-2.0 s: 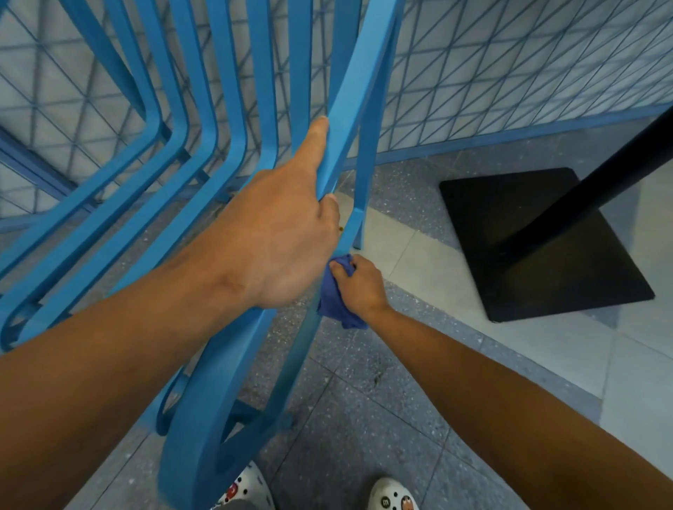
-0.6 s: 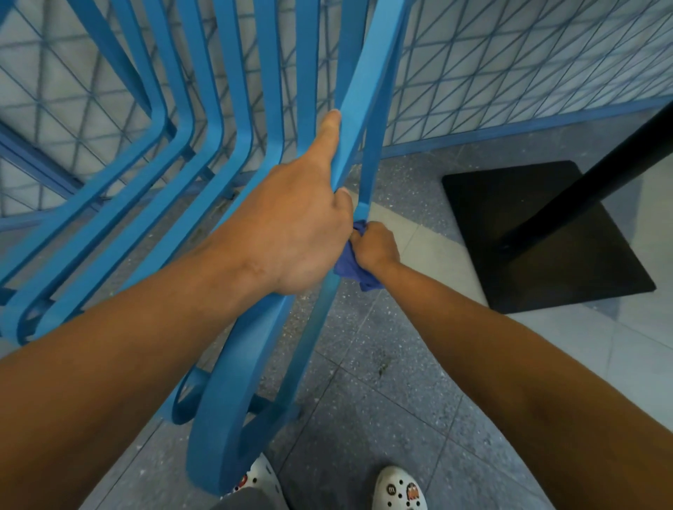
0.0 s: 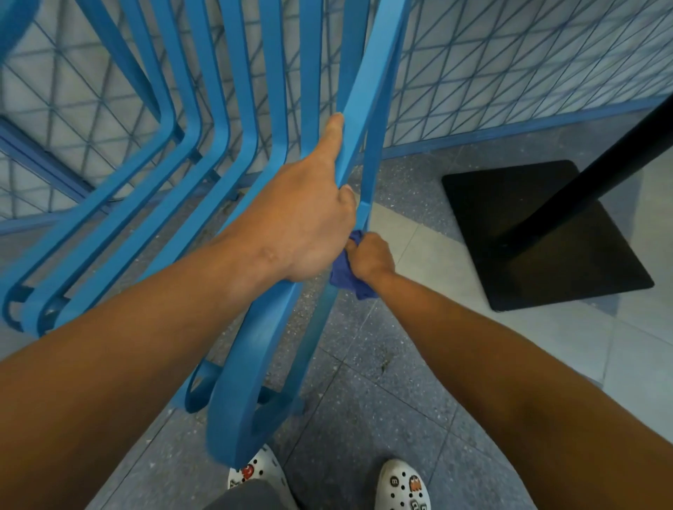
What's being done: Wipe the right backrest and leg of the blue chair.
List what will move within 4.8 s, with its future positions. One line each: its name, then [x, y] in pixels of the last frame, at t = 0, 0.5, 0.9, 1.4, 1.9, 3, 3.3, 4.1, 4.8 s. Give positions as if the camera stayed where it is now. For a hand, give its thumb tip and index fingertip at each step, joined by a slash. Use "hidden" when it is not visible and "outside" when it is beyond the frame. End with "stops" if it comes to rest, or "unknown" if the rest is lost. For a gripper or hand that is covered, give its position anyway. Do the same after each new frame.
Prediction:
blue slatted metal chair: [242, 168] [233, 175] [221, 183] [215, 192] [210, 202] [200, 203] [197, 202] [196, 170] [155, 137]
purple-blue cleaning cloth: [346, 271] [331, 313] [330, 332] [329, 339] [328, 351] [326, 353] [335, 313] [370, 199] [372, 229]
left hand: [349, 179]/[337, 99] [348, 180]/[335, 101] [324, 242]/[306, 164] [316, 257]/[300, 179] [318, 258]/[305, 177] [319, 261]/[301, 181] [316, 262]/[303, 183] [321, 271]/[307, 200] [297, 320]/[307, 222]
right hand: [345, 238]/[352, 247] [330, 278]/[341, 284] [328, 296]/[337, 305] [324, 300]/[334, 309] [316, 314]/[327, 320] [310, 317]/[325, 331] [331, 269]/[342, 295] [352, 115]/[388, 162] [357, 149]/[386, 198]

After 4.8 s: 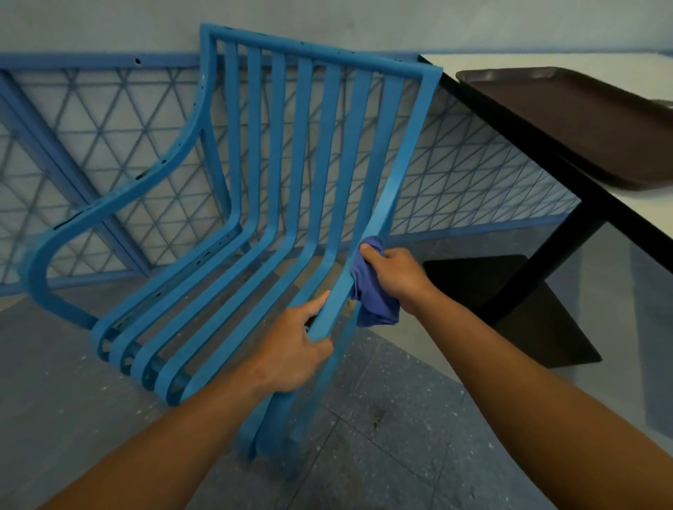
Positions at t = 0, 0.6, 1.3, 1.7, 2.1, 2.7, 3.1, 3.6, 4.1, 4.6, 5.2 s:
blue slatted metal chair: [268, 237] [261, 246] [271, 241] [275, 238] [275, 244] [271, 263] [266, 283] [258, 286] stops
purple-blue cleaning cloth: [371, 289] [415, 239] [459, 123] [453, 133] [461, 142] [468, 180] [468, 227] [481, 230] [456, 213] [447, 192] [442, 198]
left hand: [330, 334]/[341, 280] [272, 381]/[285, 319] [364, 240]/[370, 248] [372, 246]/[371, 230] [368, 263]/[368, 242] [338, 312]/[339, 282] [313, 358]/[318, 333] [388, 263]/[387, 270] [373, 285]/[372, 307] [365, 284]/[366, 306] [365, 289]/[361, 314]
right hand: [364, 246]/[379, 272] [420, 188]/[426, 209] [464, 66]/[458, 80] [447, 77]/[449, 100] [454, 87]/[460, 113] [449, 120]/[466, 149] [441, 161]/[471, 191] [422, 163]/[445, 184] [405, 147]/[442, 183] [368, 129]/[408, 174] [372, 145]/[406, 166]

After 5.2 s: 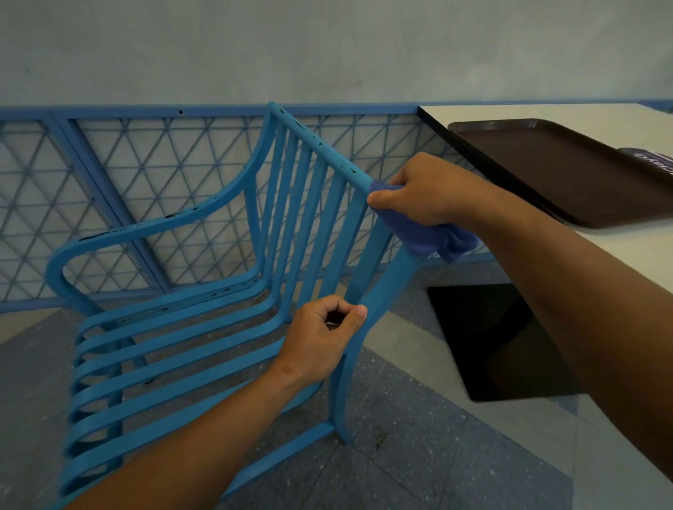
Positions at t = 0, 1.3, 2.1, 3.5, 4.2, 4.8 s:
blue slatted metal chair: [273, 300] [273, 295] [267, 291] [266, 289] [264, 286] [286, 295]
purple-blue cleaning cloth: [426, 233] [404, 224] [397, 212] [388, 212] [371, 194] [383, 199]
left hand: [364, 305]/[360, 326] [364, 303]/[363, 315] [337, 249]/[340, 257] [338, 249]/[325, 278] [340, 252]/[337, 266] [337, 208]/[327, 204]
right hand: [370, 192]/[398, 207] [372, 198]/[380, 202] [359, 186]/[370, 194] [370, 188]/[370, 190] [345, 170]/[349, 174] [354, 184]/[367, 195]

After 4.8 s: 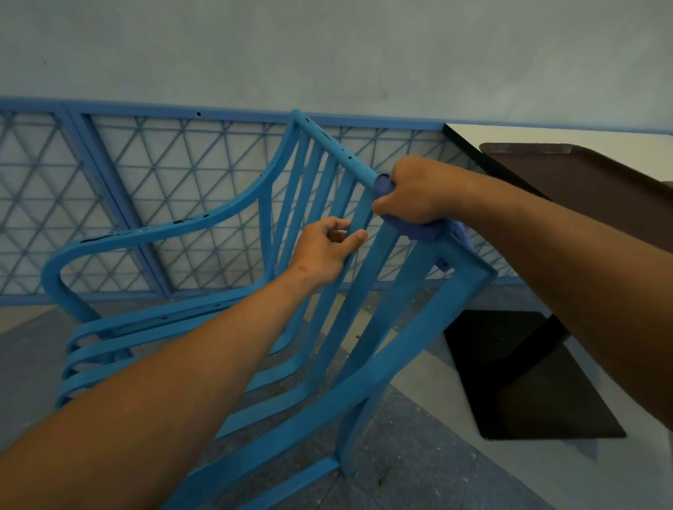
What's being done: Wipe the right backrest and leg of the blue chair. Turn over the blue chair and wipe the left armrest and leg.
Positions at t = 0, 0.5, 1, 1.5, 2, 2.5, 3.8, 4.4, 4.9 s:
blue slatted metal chair: [300, 321] [296, 323] [298, 315] [295, 318] [296, 320] [293, 323] [309, 329] [333, 340] [336, 341]
purple-blue cleaning cloth: [419, 225] [399, 214] [409, 222] [388, 203] [406, 212] [376, 191] [507, 326] [571, 410] [518, 326]
left hand: [363, 229]/[350, 223] [363, 231]/[350, 230] [362, 233]/[350, 238] [361, 235]/[348, 243] [360, 234]/[346, 244] [357, 236]/[342, 249] [435, 206]/[395, 193] [475, 252]/[446, 238] [449, 287]/[454, 231]
right hand: [388, 206]/[401, 219] [372, 189]/[382, 204] [370, 190]/[382, 207] [358, 171]/[374, 194] [365, 179]/[381, 208] [364, 166]/[366, 182] [487, 247]/[494, 290] [534, 330]/[511, 356] [506, 258]/[503, 303]

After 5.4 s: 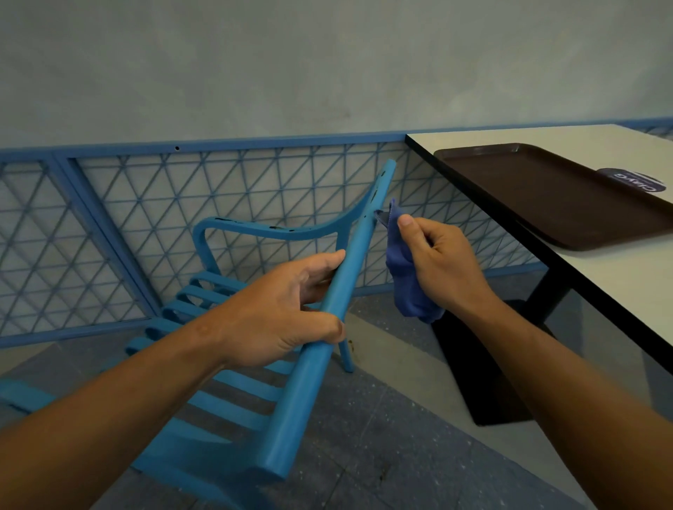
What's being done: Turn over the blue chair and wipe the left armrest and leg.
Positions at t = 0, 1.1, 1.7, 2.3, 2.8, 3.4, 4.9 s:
blue slatted metal chair: [284, 363] [275, 324] [259, 332] [251, 339] [223, 348] [242, 355] [261, 359]
purple-blue cleaning cloth: [406, 273] [361, 273] [360, 272] [357, 269] [288, 334] [329, 314] [386, 292]
left hand: [345, 330]/[355, 251] [280, 304]/[270, 255] [256, 269]/[245, 293] [228, 269]/[221, 294] [190, 302]/[186, 322] [241, 265]/[231, 306] [321, 251]/[299, 277]
right hand: [404, 217]/[424, 254] [345, 225]/[335, 218] [346, 216]/[342, 219] [338, 213]/[335, 222] [255, 274]/[268, 283] [317, 255]/[314, 252] [370, 232]/[363, 231]

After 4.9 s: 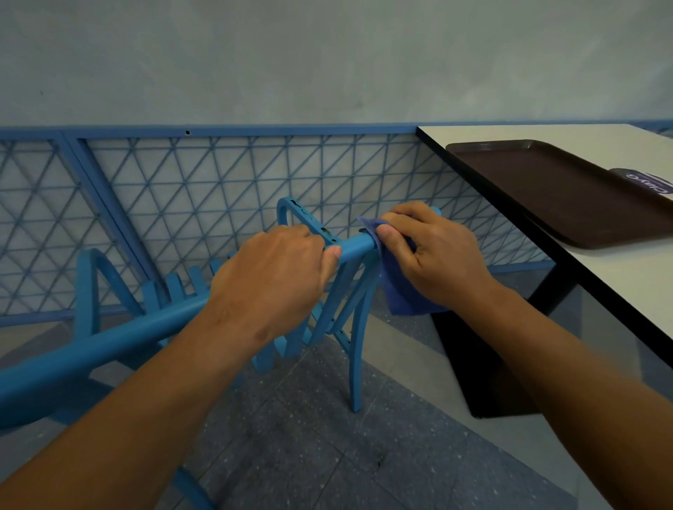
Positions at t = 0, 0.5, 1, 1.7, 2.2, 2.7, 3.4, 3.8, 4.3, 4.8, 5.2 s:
blue slatted metal chair: [279, 342] [281, 343] [279, 341] [281, 344] [283, 355] [284, 332] [288, 362] [297, 404] [280, 430] [282, 408] [257, 396]
purple-blue cleaning cloth: [400, 282] [420, 273] [422, 268] [450, 309] [503, 336] [480, 333] [463, 356] [447, 418] outside outside [387, 485]
left hand: [340, 239]/[316, 264] [341, 239]/[316, 262] [340, 235]/[312, 265] [332, 262]/[300, 288] [319, 274]/[288, 303] [395, 264]/[372, 306] [368, 280]/[345, 310] [329, 311]/[304, 337] [283, 355]/[255, 374] [250, 334]/[164, 264] [239, 306]/[147, 243]
right hand: [387, 222]/[378, 222] [408, 207]/[402, 218] [412, 207]/[402, 213] [417, 242]/[412, 249] [429, 271]/[431, 289] [452, 272]/[452, 296] [431, 291]/[458, 317] [402, 342]/[445, 367] [354, 425]/[405, 443] [364, 454]/[340, 424] [330, 417]/[315, 408]

